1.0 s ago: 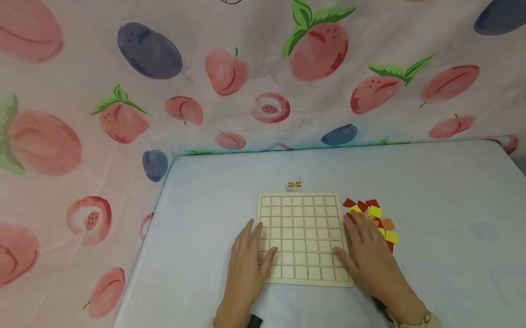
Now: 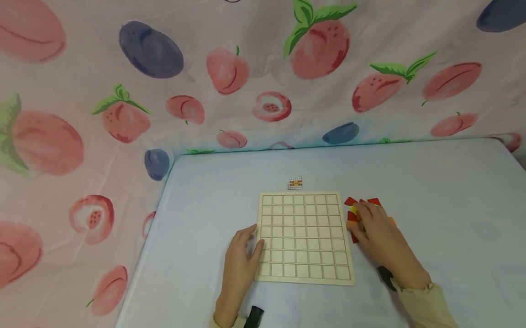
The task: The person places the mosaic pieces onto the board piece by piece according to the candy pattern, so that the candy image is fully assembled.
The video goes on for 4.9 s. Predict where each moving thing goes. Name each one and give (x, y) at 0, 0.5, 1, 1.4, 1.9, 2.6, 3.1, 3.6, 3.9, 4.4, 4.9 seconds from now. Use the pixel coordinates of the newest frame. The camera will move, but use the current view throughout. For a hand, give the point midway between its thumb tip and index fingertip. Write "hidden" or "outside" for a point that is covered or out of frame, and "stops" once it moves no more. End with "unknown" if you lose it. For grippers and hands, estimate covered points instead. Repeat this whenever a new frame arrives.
yellow square tile: (354, 210) (354, 210) (355, 209) (355, 207) (356, 206) (352, 207) (340, 226) (338, 232) stops
right hand: (353, 217) (356, 212) (357, 211) (358, 211) (357, 210) (351, 211) (339, 226) (336, 230) (336, 230) (347, 223) (355, 222)

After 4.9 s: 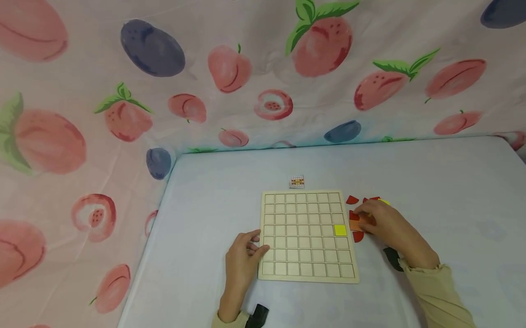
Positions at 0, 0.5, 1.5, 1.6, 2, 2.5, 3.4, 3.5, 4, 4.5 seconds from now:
red quarter-circle tile: (353, 215) (353, 215) (354, 216) (354, 217) (352, 222) (352, 224) (340, 217) (339, 217) (338, 217) (340, 212)
right hand: (357, 221) (357, 221) (350, 219) (350, 220) (353, 226) (353, 228) (340, 219) (338, 219) (338, 217) (339, 214)

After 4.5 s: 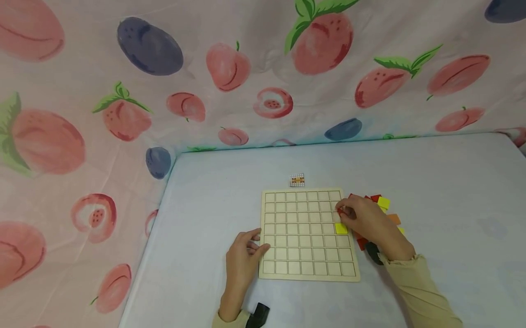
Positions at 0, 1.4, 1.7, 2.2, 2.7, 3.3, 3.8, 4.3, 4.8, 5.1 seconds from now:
right hand: (339, 213) (338, 216) (338, 215) (340, 217) (341, 217) (340, 217) (352, 207) stops

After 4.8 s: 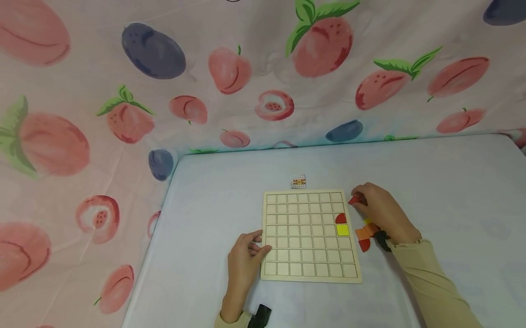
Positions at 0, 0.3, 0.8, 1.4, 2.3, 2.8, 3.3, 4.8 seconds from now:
red quarter-circle tile: (355, 200) (354, 202) (352, 204) (352, 213) (352, 225) (350, 224) (347, 228) (343, 241)
right hand: (353, 202) (353, 205) (351, 207) (352, 217) (349, 228) (353, 227) (348, 229) (345, 243)

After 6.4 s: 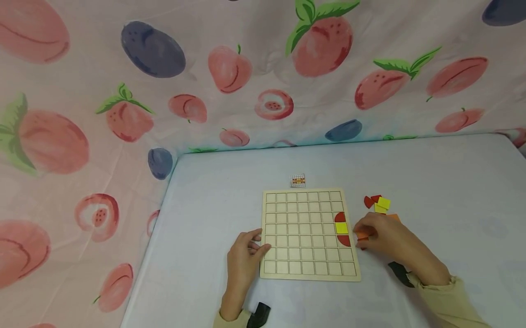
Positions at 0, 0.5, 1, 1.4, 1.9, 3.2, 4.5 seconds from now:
red quarter-circle tile: hidden (363, 241) (366, 241) (367, 238) hidden (329, 217) (328, 218)
right hand: (355, 241) (360, 244) (361, 245) (360, 244) (357, 230) (330, 217) (326, 219)

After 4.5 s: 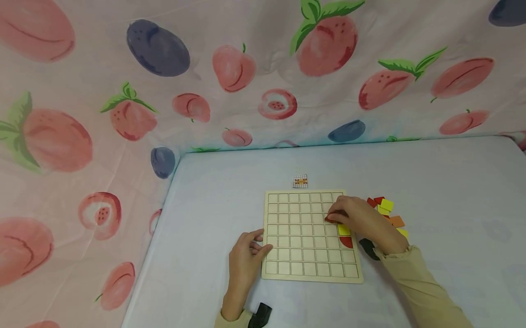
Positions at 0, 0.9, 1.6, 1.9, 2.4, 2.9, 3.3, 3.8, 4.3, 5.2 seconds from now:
orange square tile: (361, 230) (361, 230) (361, 230) (360, 227) (360, 227) (359, 225) (351, 221) (333, 227) stops
right hand: (329, 219) (331, 215) (354, 221) (357, 227) (360, 229) (357, 228) (349, 224) (333, 228) (331, 230) (349, 223)

